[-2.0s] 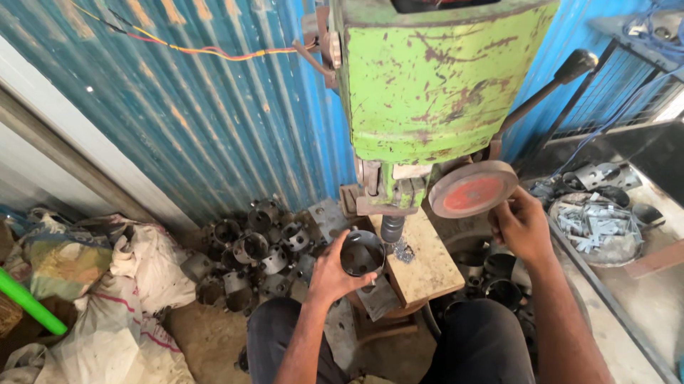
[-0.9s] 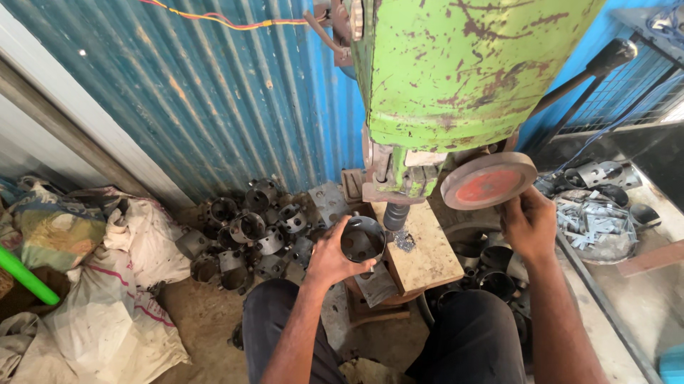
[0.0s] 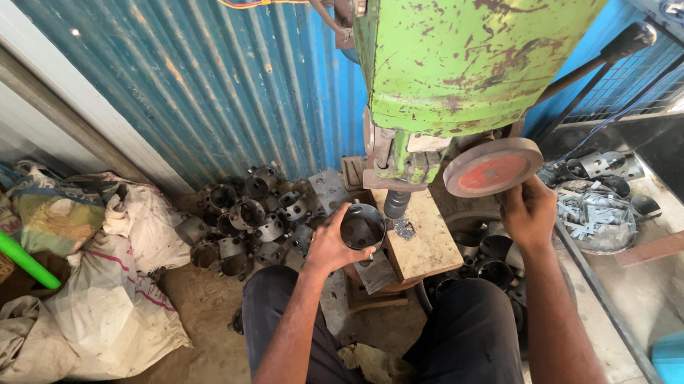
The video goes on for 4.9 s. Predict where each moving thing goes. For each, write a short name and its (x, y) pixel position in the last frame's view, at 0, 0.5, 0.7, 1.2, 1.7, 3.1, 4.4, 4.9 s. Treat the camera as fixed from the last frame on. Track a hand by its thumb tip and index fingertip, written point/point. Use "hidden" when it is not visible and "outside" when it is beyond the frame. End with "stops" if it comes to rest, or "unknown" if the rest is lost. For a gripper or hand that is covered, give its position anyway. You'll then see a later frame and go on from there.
drill press feed lever with black knobs: (572, 78) (569, 78) (571, 80) (572, 86) (563, 153) (543, 193) (570, 76) (566, 81)
right hand: (511, 175)/(500, 178) (510, 174)/(500, 178) (511, 175)/(500, 179) (508, 175)/(496, 179) (607, 138)/(586, 145) (536, 172)/(520, 163) (513, 174)/(503, 179) (510, 176)/(500, 178)

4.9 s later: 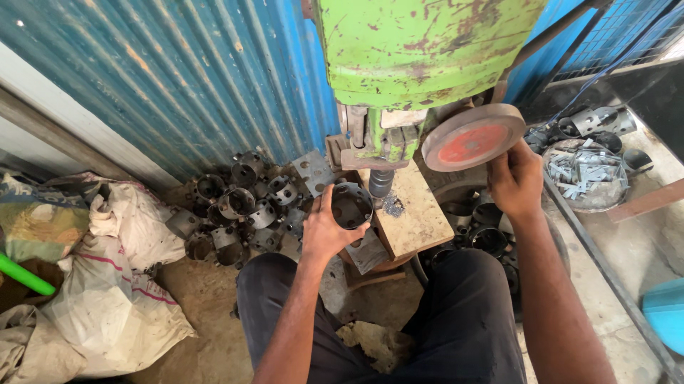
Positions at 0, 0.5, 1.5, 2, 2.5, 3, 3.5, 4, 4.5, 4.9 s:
drill press feed lever with black knobs: (550, 34) (549, 35) (547, 36) (550, 38) (547, 34) (538, 109) (532, 148) (530, 156) (530, 151) (550, 34)
left hand: (364, 227)/(329, 182) (365, 226)/(328, 182) (365, 226)/(329, 182) (365, 226)/(329, 181) (364, 226)/(327, 181) (350, 237)/(325, 178) (367, 230)/(328, 182) stops
right hand: (496, 142)/(486, 145) (495, 142)/(485, 144) (496, 142)/(483, 146) (494, 141)/(482, 148) (498, 143)/(487, 149) (570, 76)/(551, 78) (531, 131)/(509, 100) (526, 135)/(506, 116) (521, 143)/(507, 149) (502, 147)/(490, 151)

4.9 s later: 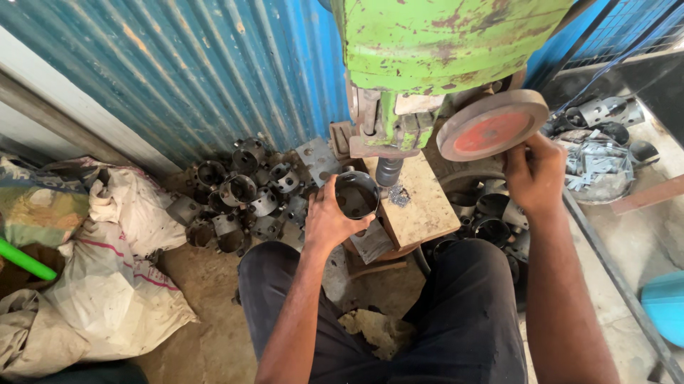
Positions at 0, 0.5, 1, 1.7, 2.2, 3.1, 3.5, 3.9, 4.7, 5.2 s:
drill press feed lever with black knobs: (572, 16) (572, 15) (574, 11) (565, 20) (563, 21) (564, 32) (554, 115) (560, 110) (550, 107) (544, 133)
left hand: (369, 220)/(331, 173) (370, 219)/(331, 175) (370, 218)/(331, 172) (369, 219)/(331, 171) (369, 219)/(332, 171) (368, 219)/(331, 170) (366, 219)/(330, 172) (370, 215)/(326, 171) (375, 221)/(337, 166) (371, 224)/(347, 167)
right hand: (514, 136)/(502, 140) (511, 136)/(507, 133) (505, 135)/(498, 163) (502, 135)/(494, 162) (500, 134)/(494, 164) (495, 130)/(483, 149) (592, 109)/(580, 102) (584, 81)/(564, 89) (569, 100)/(555, 94) (529, 137)/(516, 110)

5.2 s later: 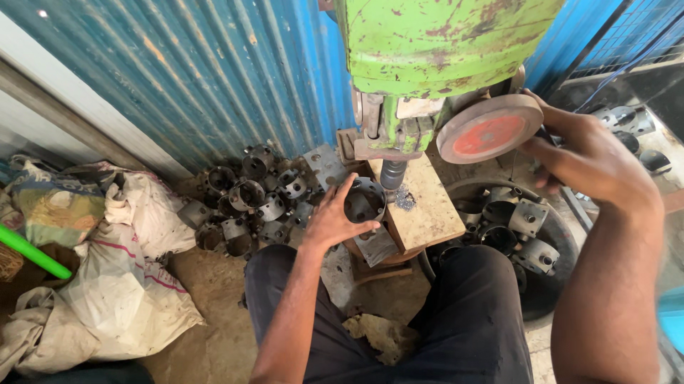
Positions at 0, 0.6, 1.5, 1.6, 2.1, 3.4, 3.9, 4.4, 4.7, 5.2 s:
drill press feed lever with black knobs: (545, 139) (548, 152) (576, 21) (579, 18) (580, 21) (571, 28) (562, 36) (567, 33) (567, 33) (574, 30)
left hand: (376, 228)/(353, 172) (373, 227)/(352, 172) (372, 227)/(352, 172) (373, 228)/(351, 173) (373, 227)/(351, 174) (358, 198)/(344, 173) (376, 229)/(343, 176) stops
right hand: (530, 142)/(517, 116) (533, 133)/(518, 128) (512, 140)/(503, 142) (513, 140)/(504, 142) (512, 138)/(503, 142) (502, 146)/(490, 156) (501, 145)/(489, 156) (500, 144)/(496, 166) (502, 144)/(495, 162) (501, 142)/(493, 159)

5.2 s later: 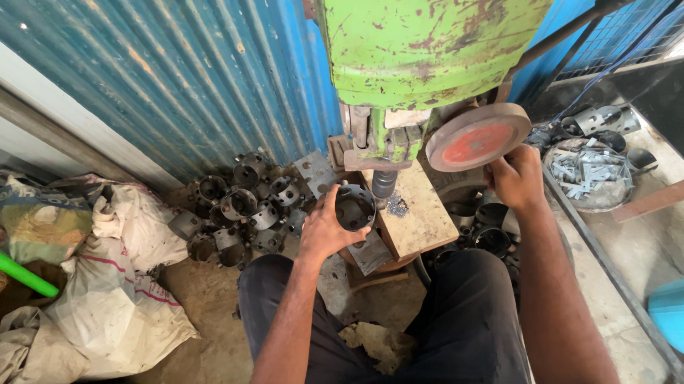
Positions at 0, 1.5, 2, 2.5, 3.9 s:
dark metal ring with studs: (354, 208) (357, 207) (354, 211) (203, 161) hidden
drill press feed lever with black knobs: (558, 35) (559, 96) (560, 100) (560, 103) hidden
left hand: (367, 233)/(335, 183) (371, 231)/(335, 183) (344, 198)/(336, 185) (233, 189)/(218, 189) (557, 212)/(519, 184)
right hand: (490, 147)/(483, 164) (625, 61)/(594, 60) unknown

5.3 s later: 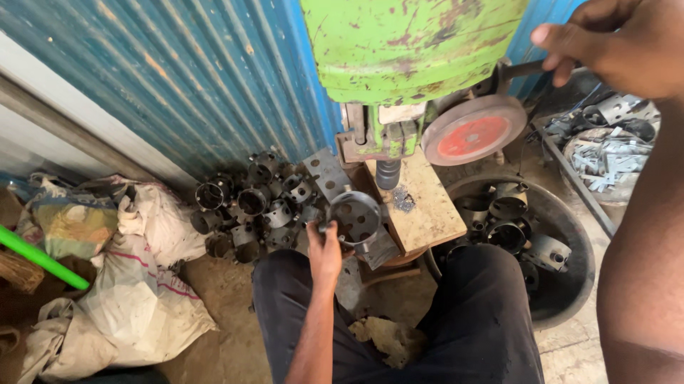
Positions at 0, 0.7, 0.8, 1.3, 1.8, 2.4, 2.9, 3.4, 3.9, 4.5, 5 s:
dark metal ring with studs: (354, 219) (356, 207) (358, 207) (357, 208) (357, 208) (357, 208) (357, 208) (357, 208) (361, 206) stops
drill press feed lever with black knobs: (531, 68) (532, 70) (532, 73) (531, 72) (533, 71) (533, 72) (539, 72) (530, 77) (543, 141) (545, 154) (543, 159)
left hand: (334, 217)/(324, 215) (338, 206)/(321, 203) (355, 218)/(341, 212) (467, 196)/(457, 164) (472, 181)/(463, 151) (435, 242)/(443, 226) (429, 241)/(442, 225) (377, 236)/(349, 203) (377, 229)/(337, 184) stops
right hand: (539, 33)/(556, 55) (543, 39)/(558, 65) (547, 43)/(562, 70) (545, 40)/(558, 65) (546, 45)/(562, 67) (548, 51)/(563, 71) (556, 50)/(575, 74) (548, 59)/(553, 67) (532, 142)/(519, 125) (528, 125)/(516, 129) (526, 128)/(516, 135)

